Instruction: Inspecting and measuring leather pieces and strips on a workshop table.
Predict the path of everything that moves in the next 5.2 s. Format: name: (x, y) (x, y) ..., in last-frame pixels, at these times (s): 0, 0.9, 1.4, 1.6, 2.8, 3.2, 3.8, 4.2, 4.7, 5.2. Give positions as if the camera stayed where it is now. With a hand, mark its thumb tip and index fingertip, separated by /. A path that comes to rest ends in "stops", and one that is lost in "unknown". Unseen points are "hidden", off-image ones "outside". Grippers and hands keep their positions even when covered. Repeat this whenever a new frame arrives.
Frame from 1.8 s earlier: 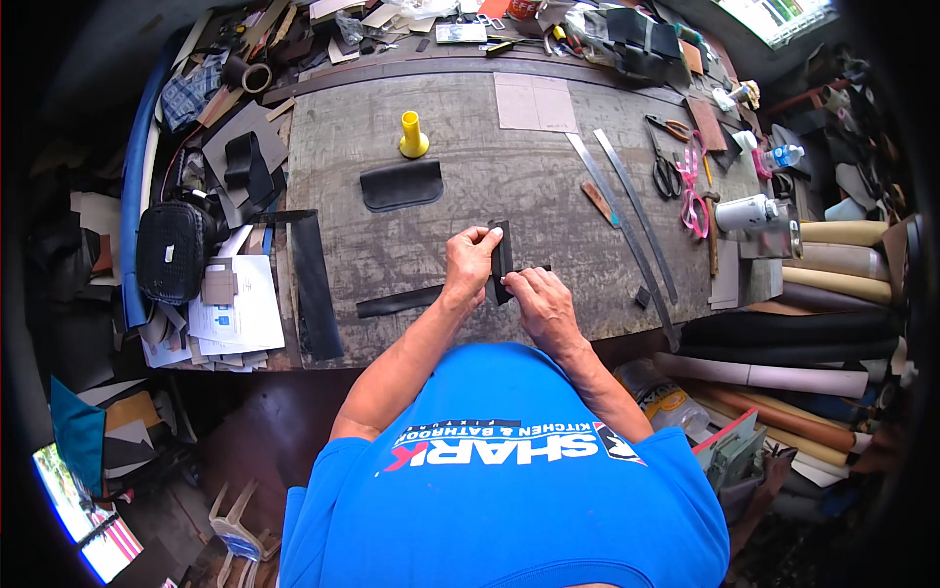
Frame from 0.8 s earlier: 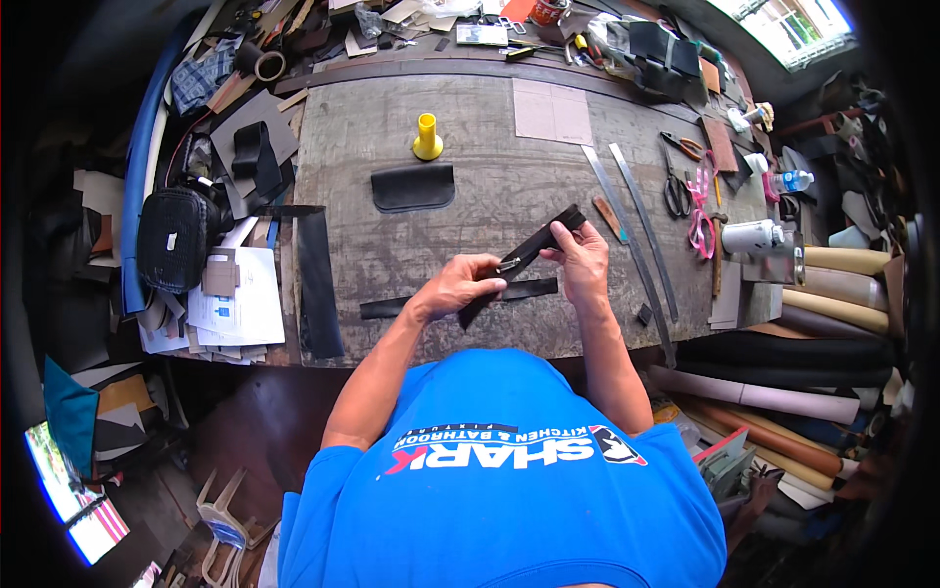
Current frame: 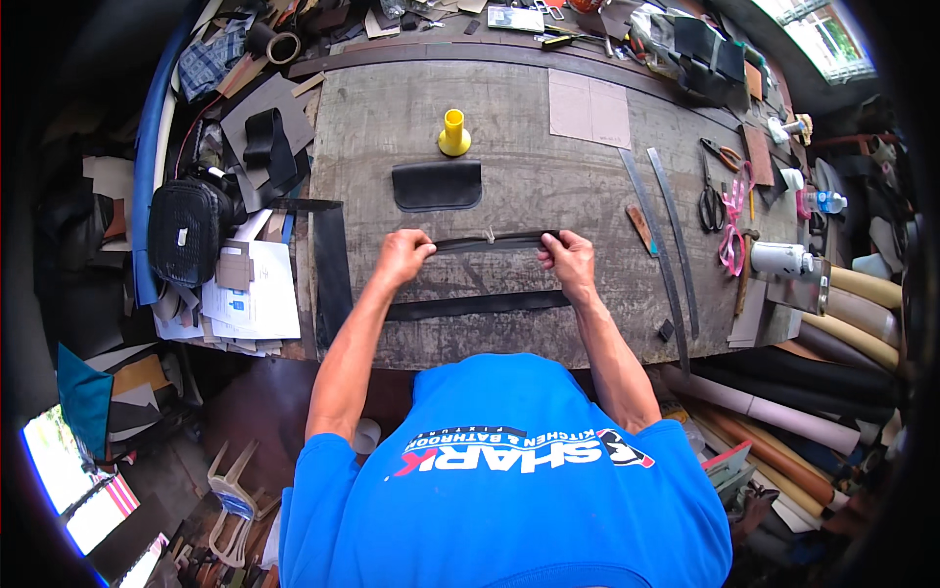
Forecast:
black zipper strip: (489, 241) (489, 232) (486, 226) (486, 226) (486, 226) (486, 226) (492, 222) (496, 224) (502, 230) (484, 223)
narrow black leather strip: (477, 304) (477, 304) (477, 304) (477, 304) (477, 304) (477, 304) (482, 296) (470, 296) (480, 259) (474, 242)
left hand: (438, 246)/(434, 245) (432, 232)/(416, 222) (467, 253)/(442, 228) (464, 258)/(438, 230) (446, 259)/(438, 231) (435, 259)/(430, 232) (441, 237)/(436, 223) (449, 236)/(447, 236) (475, 264)/(465, 256) (435, 261)/(428, 255)
right hand: (536, 238)/(534, 246) (546, 226)/(560, 219) (521, 252)/(532, 225) (528, 253)/(543, 223) (537, 252)/(551, 220) (533, 252)/(548, 220) (548, 291)/(547, 260) (549, 277)/(548, 270) (532, 211)/(528, 204) (538, 208)/(539, 201)

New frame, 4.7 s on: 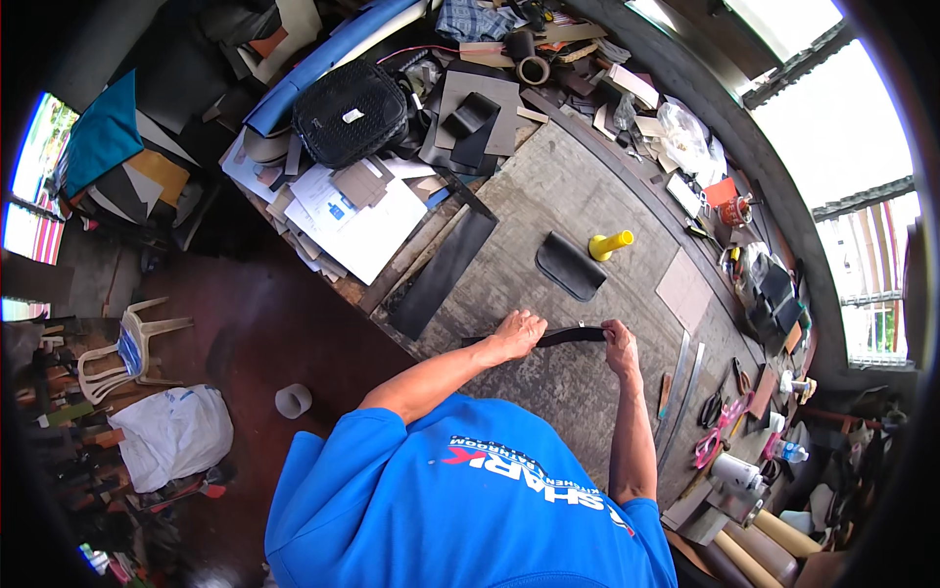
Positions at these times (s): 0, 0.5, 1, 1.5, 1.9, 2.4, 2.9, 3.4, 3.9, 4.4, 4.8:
black zipper strip: (573, 331) (561, 316) (554, 320) (533, 235) (552, 267) (552, 267) (552, 267) (552, 267) (544, 279) hidden hidden
narrow black leather strip: (549, 340) (551, 324) (546, 327) (522, 252) (534, 337) (528, 351) (526, 351) (550, 308) (537, 281) (485, 232) (487, 223)
left hand: (542, 340)/(537, 329) (514, 316)/(510, 307) (510, 314)/(505, 309) (470, 265)/(460, 252) (485, 323)/(483, 320) (506, 336)/(509, 334) (501, 342)/(510, 337) (523, 279)/(528, 277) (506, 265)/(510, 262) (455, 255)/(450, 247) (451, 266)/(445, 249)
right hand: (606, 332)/(607, 326) (608, 334)/(611, 329) (600, 338)/(608, 329) (599, 234)/(604, 214) (601, 351)/(603, 345) (532, 353)/(536, 341) (530, 367)/(529, 348) (562, 342)/(567, 333) (578, 311)/(582, 304) (568, 228)/(569, 206) (571, 393)/(591, 376)

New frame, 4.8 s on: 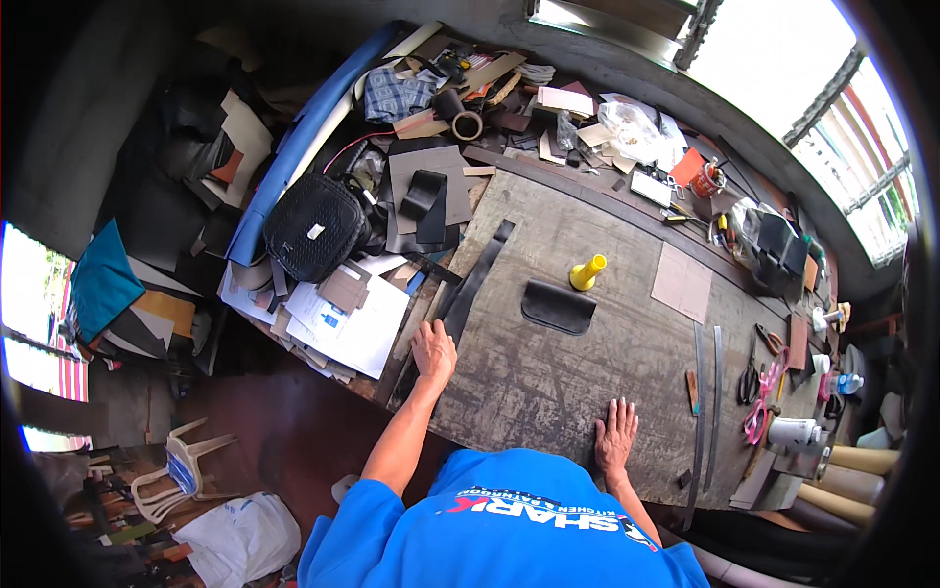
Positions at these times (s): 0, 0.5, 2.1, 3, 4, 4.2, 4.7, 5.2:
yellow plastic cone: (586, 273) (586, 273) (586, 273) (589, 263) (622, 168) stops
left hand: (450, 338)/(440, 324) (447, 338)/(433, 321) (537, 341)/(534, 302) (531, 343)/(527, 304) (523, 342)/(522, 305) (523, 337)/(523, 300) (522, 333)/(524, 296) (521, 343)/(523, 304)

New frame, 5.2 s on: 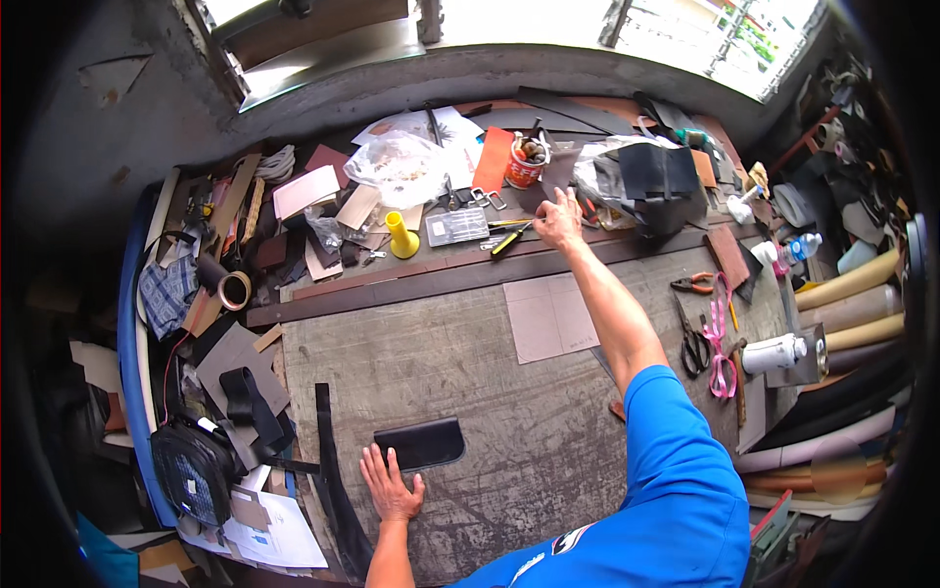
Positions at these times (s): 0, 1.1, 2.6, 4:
long brown strip: (558, 173) (502, 357) (466, 565) (493, 508)
left hand: (417, 478)/(391, 448) (423, 465)/(392, 440) (460, 514)/(471, 508) (388, 513)/(388, 510)
right hand: (540, 221)/(542, 212) (509, 404)/(509, 396) (487, 554)/(479, 518) (624, 467)/(619, 448)

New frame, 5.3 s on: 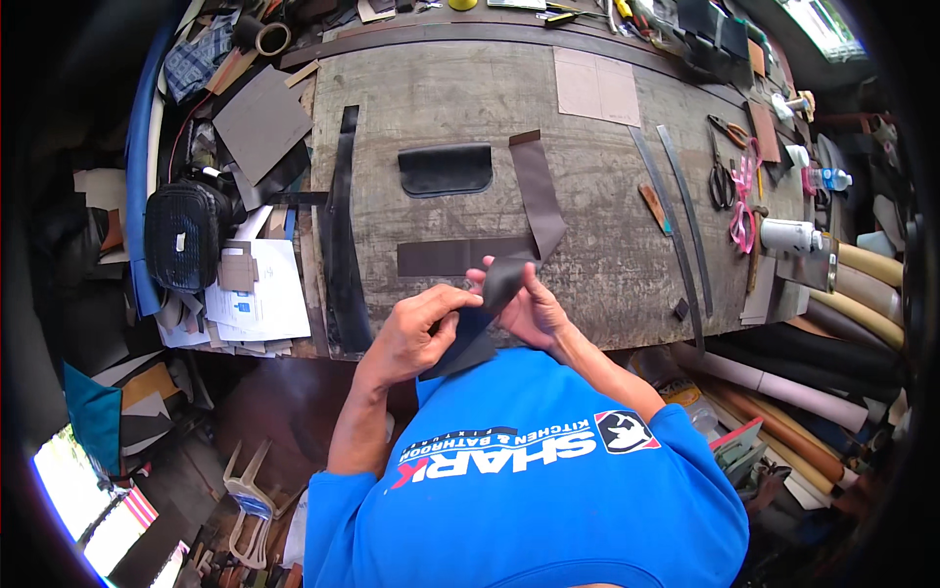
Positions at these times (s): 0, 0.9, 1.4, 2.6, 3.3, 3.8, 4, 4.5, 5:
long brown strip: (540, 240) (540, 240) (540, 240) (540, 240) (565, 233) (572, 240) (561, 248) (570, 249) (560, 253)
wide black leather strip: (482, 312) (426, 264) (426, 263) (448, 267) (453, 254) (457, 249) (454, 251) (430, 248) (431, 249)
left hand: (459, 315)/(474, 296) (357, 260)/(360, 245) (355, 260)/(357, 244) (374, 274)/(370, 258) (398, 272)/(391, 277) (396, 264)/(392, 267) (385, 259)/(385, 260) (490, 278)/(490, 249) (415, 261)/(403, 241)
right hand: (521, 272)/(493, 267) (491, 265)/(482, 277) (491, 263)/(483, 275) (514, 269)/(517, 277) (616, 210)/(611, 208) (661, 234)/(662, 238) (665, 246)/(664, 250) stops

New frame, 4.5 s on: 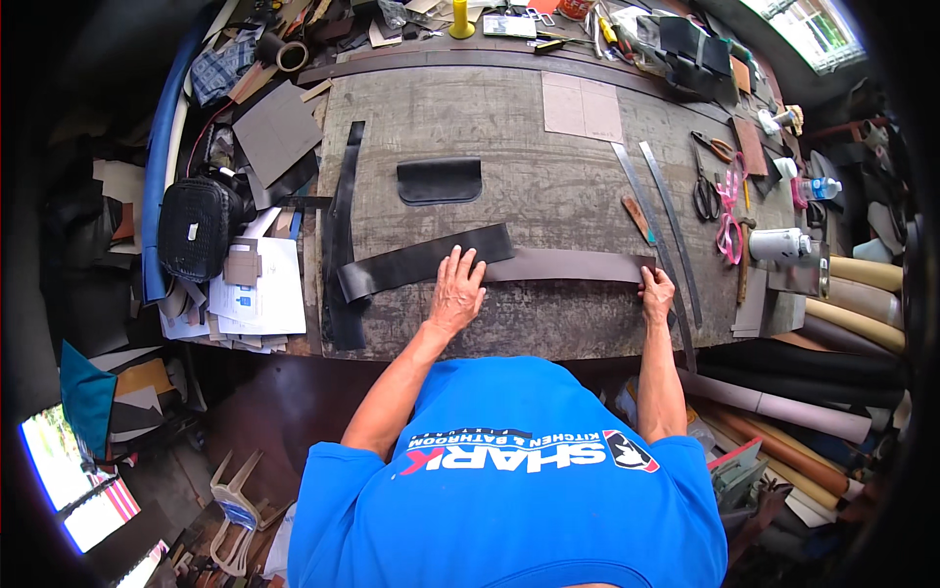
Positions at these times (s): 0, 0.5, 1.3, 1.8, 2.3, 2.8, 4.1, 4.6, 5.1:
long brown strip: (558, 265) (548, 269) (567, 238) (603, 191) (585, 182) (512, 235) (518, 256) stops
wide black leather strip: (425, 260) (427, 262) (313, 152) (259, 135) stops
left hand: (479, 288)/(480, 260) (409, 271)/(399, 251) (279, 120)/(267, 123) (385, 210)/(374, 193) (576, 247)/(568, 250) (483, 180)/(493, 167) (407, 266)/(403, 266) (415, 259)/(405, 258) (414, 259)/(402, 257)
right hand: (645, 266)/(644, 267) (647, 265)/(648, 268) (653, 266)/(663, 268) (654, 270)/(661, 271) (641, 272)/(640, 273) (593, 319)/(593, 311) (645, 250)/(642, 255) (635, 255)/(641, 259) (636, 254)/(644, 256)

